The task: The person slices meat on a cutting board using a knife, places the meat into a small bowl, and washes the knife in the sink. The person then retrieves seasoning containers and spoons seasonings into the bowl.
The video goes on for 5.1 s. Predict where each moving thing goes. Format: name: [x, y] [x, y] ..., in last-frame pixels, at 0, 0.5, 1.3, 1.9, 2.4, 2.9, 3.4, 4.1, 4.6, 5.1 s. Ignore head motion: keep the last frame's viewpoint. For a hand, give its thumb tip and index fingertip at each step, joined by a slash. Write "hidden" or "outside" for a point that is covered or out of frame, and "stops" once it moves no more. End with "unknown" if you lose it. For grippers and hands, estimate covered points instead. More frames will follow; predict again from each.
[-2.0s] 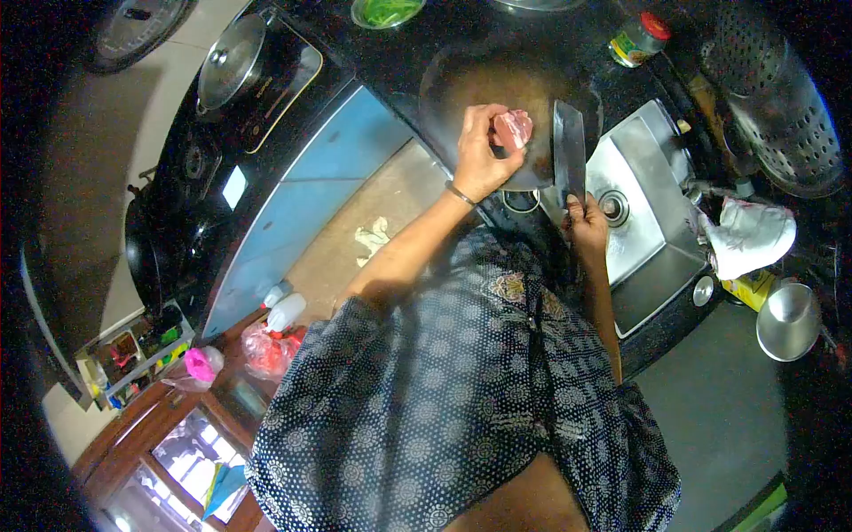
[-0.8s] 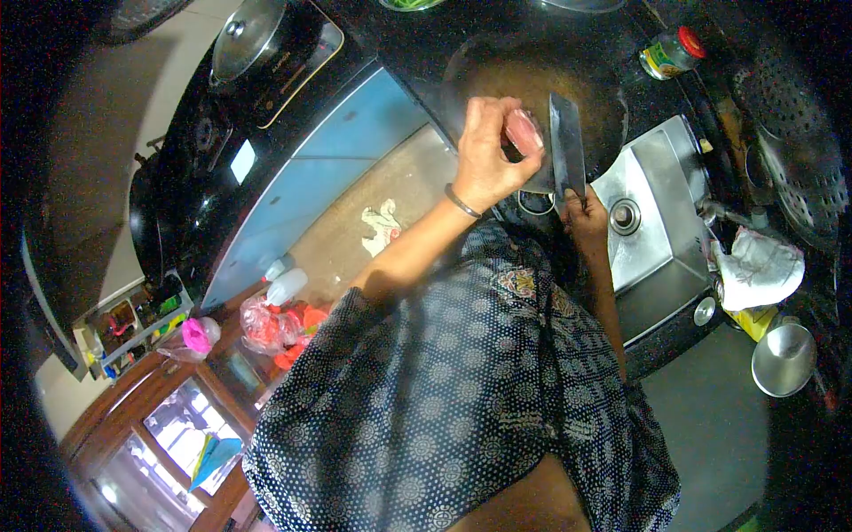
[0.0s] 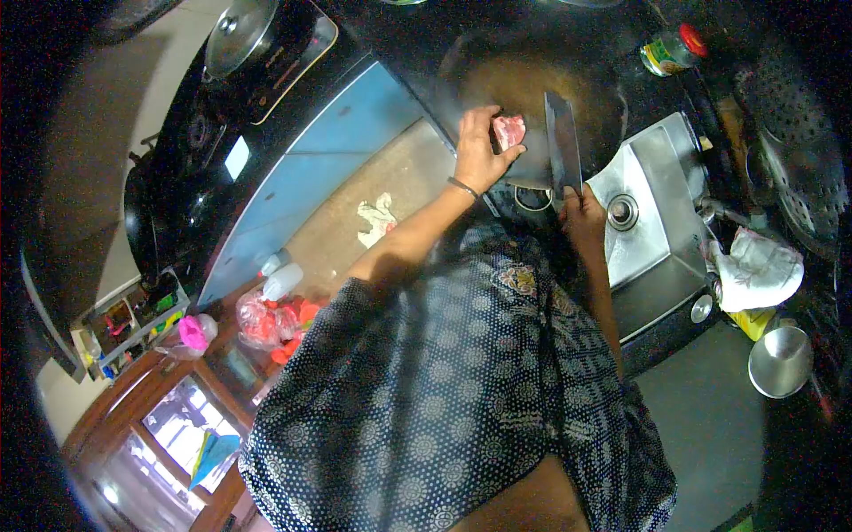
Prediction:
steel cleaver: [563, 144] [537, 142] [530, 145] [512, 109] [511, 117] [556, 123] [543, 130] [538, 133] [534, 121] [543, 127]
left hand: [522, 150]/[498, 112] [515, 148]/[498, 119] [514, 147]/[505, 120] [515, 146]/[503, 120] [515, 148]/[503, 121] [508, 143]/[509, 112] [512, 136]/[513, 118] [515, 139]/[520, 121] [520, 137]/[521, 121] [515, 127]/[513, 112]
right hand: [567, 189]/[564, 193] [547, 188]/[552, 190] [538, 189]/[550, 189] [519, 149]/[526, 153] [514, 158]/[529, 165] [567, 157]/[572, 166] [558, 167]/[567, 173] [556, 176]/[567, 181] [546, 161]/[556, 165] [555, 167]/[567, 172]

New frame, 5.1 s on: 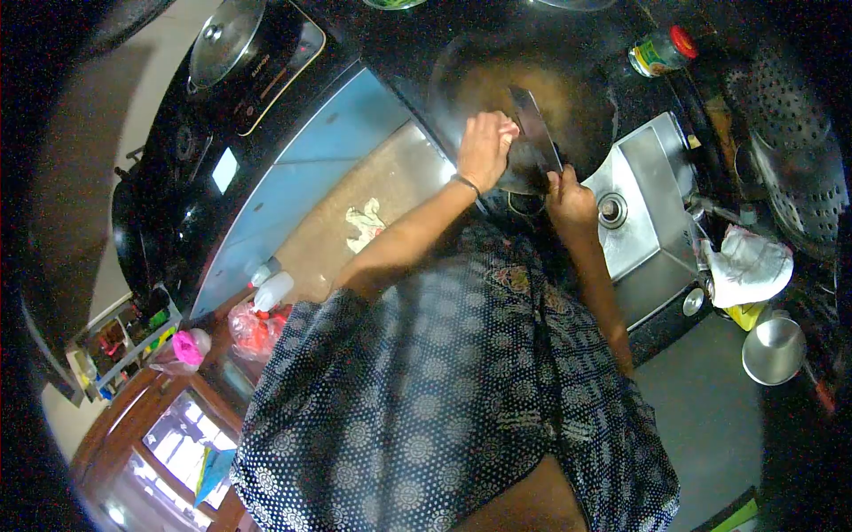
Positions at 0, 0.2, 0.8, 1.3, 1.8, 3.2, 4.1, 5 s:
steel cleaver: [537, 133] [542, 129] [535, 128] [529, 130] [519, 107] [531, 129] [531, 141] [536, 145]
right hand: [549, 173]/[560, 177] [554, 167]/[564, 173] [549, 167]/[559, 171] [543, 170]/[556, 174] [530, 144]/[542, 149] [544, 170]/[557, 171] [546, 179]/[559, 178] [552, 184]/[564, 183]

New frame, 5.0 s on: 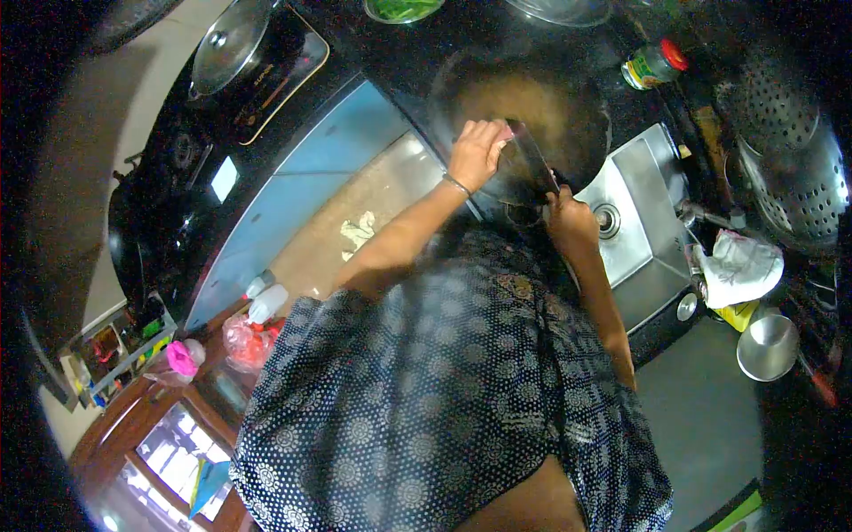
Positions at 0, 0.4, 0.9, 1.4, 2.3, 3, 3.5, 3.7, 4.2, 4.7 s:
steel cleaver: [534, 158] [531, 148] [517, 134] [527, 153] [526, 152] [508, 127] [527, 155] [521, 142] [529, 153] [533, 146]
left hand: [506, 138]/[502, 127] [508, 141]/[506, 130] [509, 141]/[507, 131] [505, 144]/[506, 135] stops
right hand: [549, 195]/[561, 195] [547, 185]/[560, 187] [536, 169]/[546, 171] [544, 194]/[555, 194] [546, 191]/[560, 187] [529, 164]/[539, 165] [543, 193]/[554, 188] [539, 179]/[549, 180] [549, 189]/[561, 190] [555, 184]/[566, 183]

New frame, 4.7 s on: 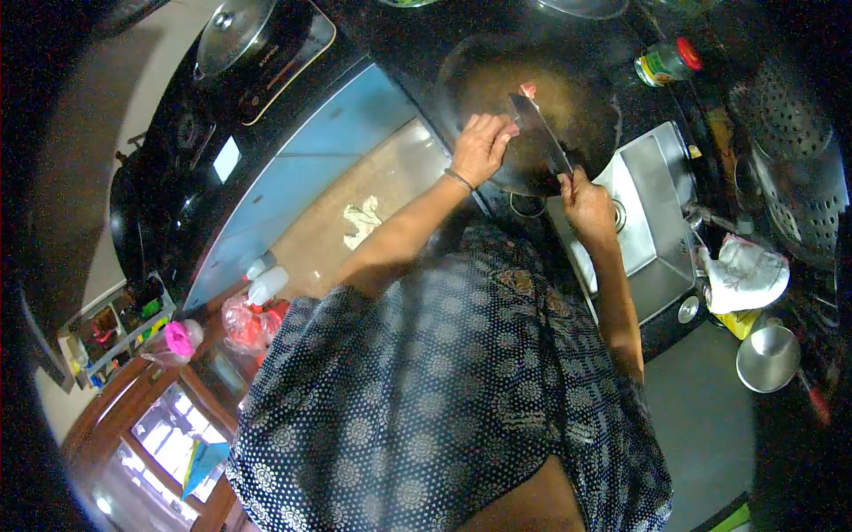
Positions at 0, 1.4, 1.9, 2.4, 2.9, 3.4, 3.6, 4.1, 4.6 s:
steel cleaver: [541, 136] [525, 142] [533, 144] [516, 123] [542, 148] [523, 135] [517, 118] [543, 147] [526, 138]
right hand: [561, 175]/[572, 175] [545, 184]/[555, 182] [551, 184]/[564, 181] [533, 161]/[544, 153] [561, 187]/[574, 185] [537, 172]/[547, 164] [532, 153]/[543, 146] [557, 188]/[568, 189] [541, 177]/[551, 173]

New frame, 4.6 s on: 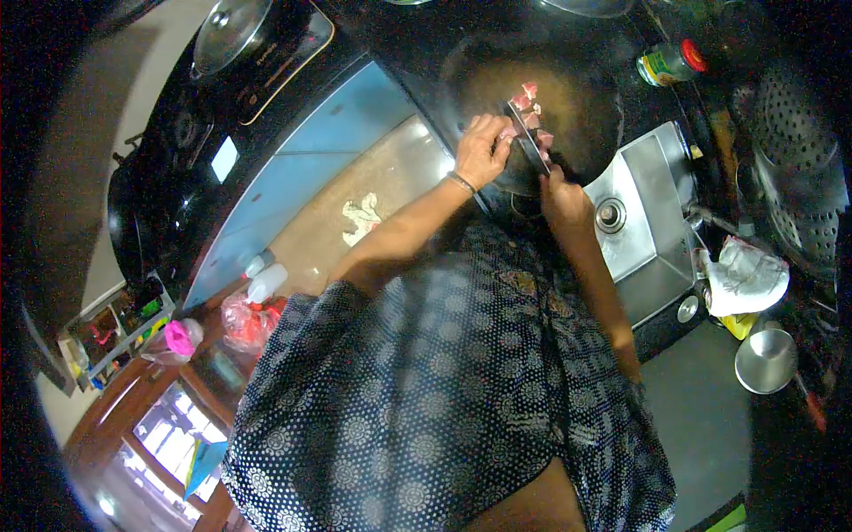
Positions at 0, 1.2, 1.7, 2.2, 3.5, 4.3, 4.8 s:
steel cleaver: [527, 138] [522, 132] [528, 143] [525, 138] [506, 115] [525, 140] [523, 142]
right hand: [543, 177]/[553, 174] [536, 170]/[547, 166] [546, 182]/[557, 179] [542, 178]/[555, 174] [525, 151]/[537, 151] [542, 178]/[554, 179] [540, 180]/[551, 182]

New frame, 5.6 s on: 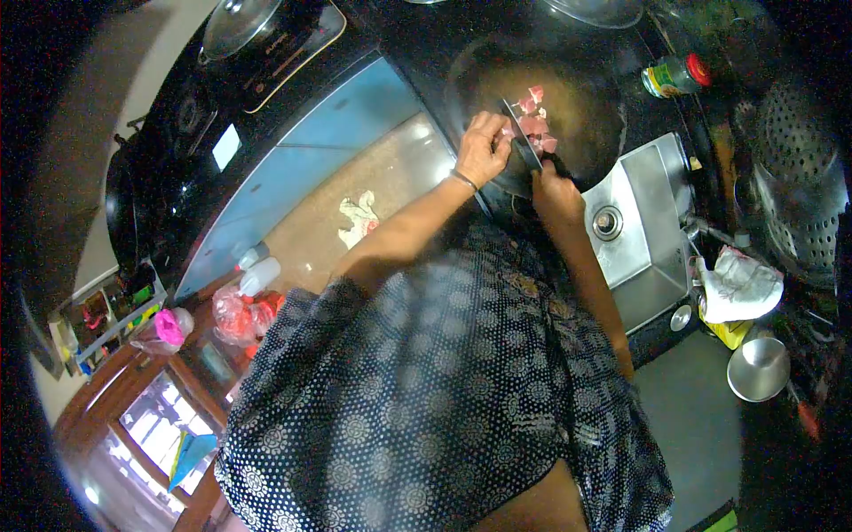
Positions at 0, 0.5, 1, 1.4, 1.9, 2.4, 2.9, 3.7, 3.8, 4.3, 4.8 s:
steel cleaver: [522, 136] [529, 152] [526, 142] [525, 137] [524, 141] [526, 146] [527, 146] [529, 149] [527, 148] [521, 139] [526, 146]
right hand: [535, 172]/[547, 173] [546, 189]/[557, 194] [542, 181]/[552, 181] [539, 176]/[550, 178] [540, 182]/[552, 183] [539, 187]/[550, 179] [539, 186]/[551, 184] [546, 191]/[558, 192] [543, 189]/[555, 188] [536, 175]/[545, 180] [540, 186]/[553, 188]

